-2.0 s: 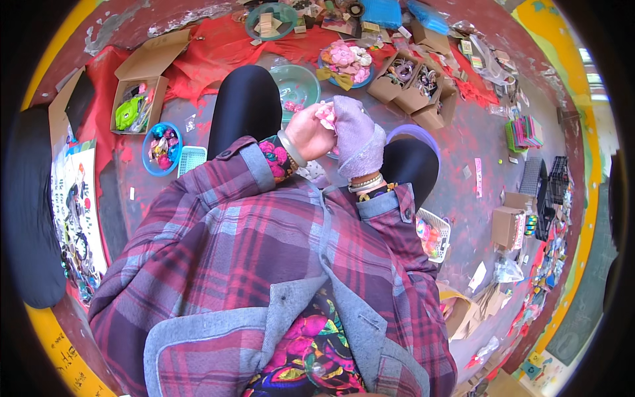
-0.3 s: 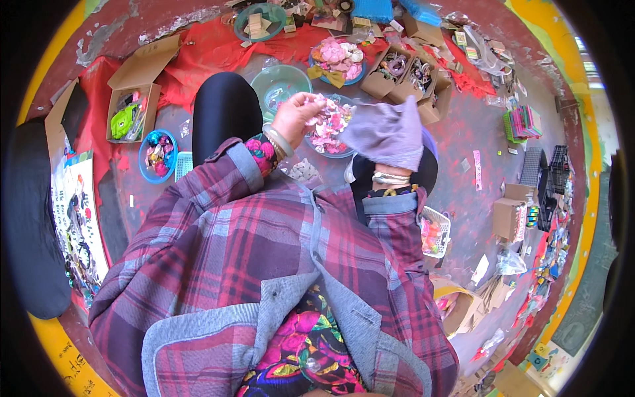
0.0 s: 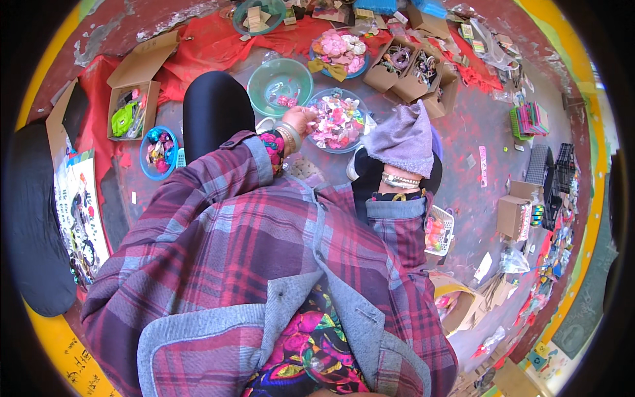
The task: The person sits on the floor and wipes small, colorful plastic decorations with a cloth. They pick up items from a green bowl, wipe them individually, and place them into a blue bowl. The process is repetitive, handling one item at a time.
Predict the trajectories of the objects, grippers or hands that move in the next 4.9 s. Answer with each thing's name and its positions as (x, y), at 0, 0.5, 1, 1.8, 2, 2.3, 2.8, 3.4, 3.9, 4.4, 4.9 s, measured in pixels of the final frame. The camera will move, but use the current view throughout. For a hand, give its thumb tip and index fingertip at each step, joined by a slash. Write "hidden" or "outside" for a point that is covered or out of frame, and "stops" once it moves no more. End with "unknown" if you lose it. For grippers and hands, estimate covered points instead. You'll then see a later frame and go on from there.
lavender cloth: (402, 139) (403, 140) (398, 137) (386, 129) (375, 135) (379, 132) (374, 132) (401, 135) (395, 133) (385, 130) (390, 125)
pink and cream flower decoration: hidden hidden (344, 100) (354, 114) (350, 124) (354, 128) (353, 123) hidden hidden hidden hidden
left hand: (317, 111)/(316, 111) (338, 91)/(340, 93) (336, 103)/(352, 91) (344, 112)/(351, 125) (348, 116)/(355, 129) (354, 126)/(358, 134) (351, 120)/(355, 129) (325, 112)/(324, 119) (303, 117)/(297, 120) (287, 104)/(280, 100) (292, 86)/(290, 86)
right hand: (423, 107)/(410, 109) (404, 108)/(399, 112) (383, 115)/(395, 103) (364, 113)/(364, 99) (353, 120)/(351, 95) (353, 126)/(355, 110) (352, 117)/(359, 94) (429, 105)/(414, 109) (417, 110)/(406, 106) (399, 105)/(378, 101) (374, 110)/(381, 102)

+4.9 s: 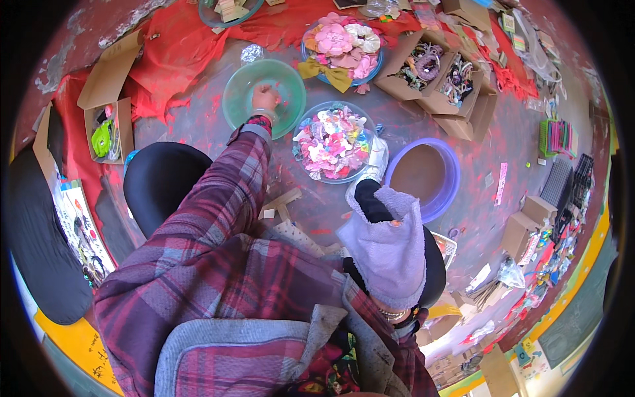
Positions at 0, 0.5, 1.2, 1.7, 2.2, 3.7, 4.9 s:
lavender cloth: (387, 248) (408, 254) (404, 259) (387, 266) (407, 244) (396, 244) (400, 247)
pink and white flower decoration: (363, 88) (376, 98) (392, 112) (371, 232) hidden hidden hidden
left hand: (280, 90)/(278, 88) (371, 97)/(369, 94) (386, 116)/(382, 115) (369, 239)/(368, 238) (318, 151)/(310, 157) (351, 207)/(368, 204) (319, 131)/(322, 132)
right hand: (370, 223)/(386, 194) (384, 224)/(414, 196) (410, 220)/(403, 204) (366, 249)/(396, 229) (448, 230)/(427, 214) (421, 226)/(414, 204) (445, 231)/(421, 223)

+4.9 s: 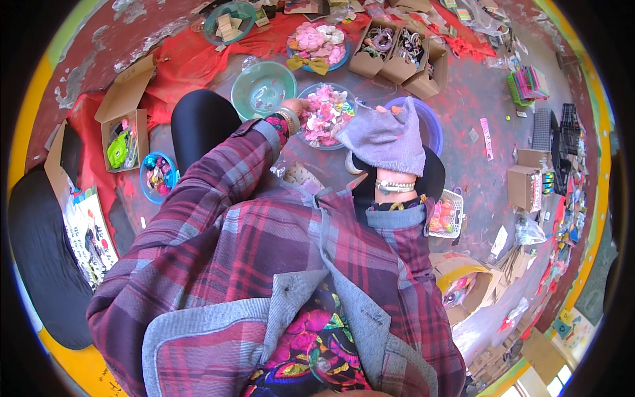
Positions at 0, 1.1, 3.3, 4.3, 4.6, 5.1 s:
lavender cloth: (387, 137) (380, 135) (371, 149) (397, 126) stops
left hand: (308, 101)/(311, 102) (334, 109)/(345, 108) (314, 115)/(312, 113) (219, 29)/(230, 35) (213, 34)/(222, 44) (195, 42)/(207, 48)
right hand: (414, 109)/(395, 112) (406, 103)/(387, 108) (362, 124)/(360, 128) (405, 101)/(409, 101) (359, 91)/(356, 82) (354, 85)/(356, 86)

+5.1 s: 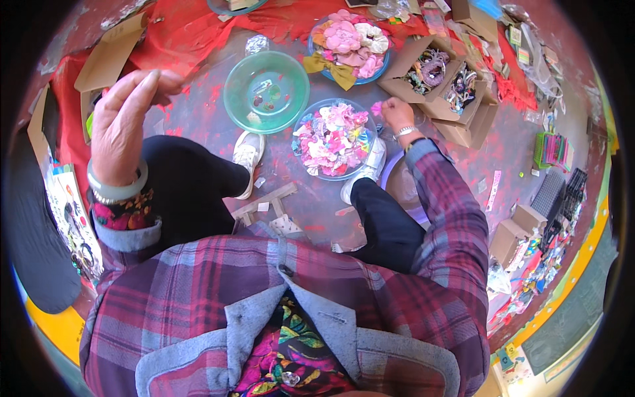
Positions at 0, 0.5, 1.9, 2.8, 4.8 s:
translucent green plastic bowl: (266, 92) (271, 91) (227, 99) (270, 80) (315, 97)
left hand: (149, 77)/(172, 81) (244, 122)/(249, 111) (195, 115)/(201, 118) (259, 124)/(259, 111) (207, 207)/(231, 197)
right hand: (382, 109)/(384, 110) (368, 231)/(362, 220) (353, 207)/(347, 203) (362, 216)/(355, 209) (395, 299)/(402, 284)

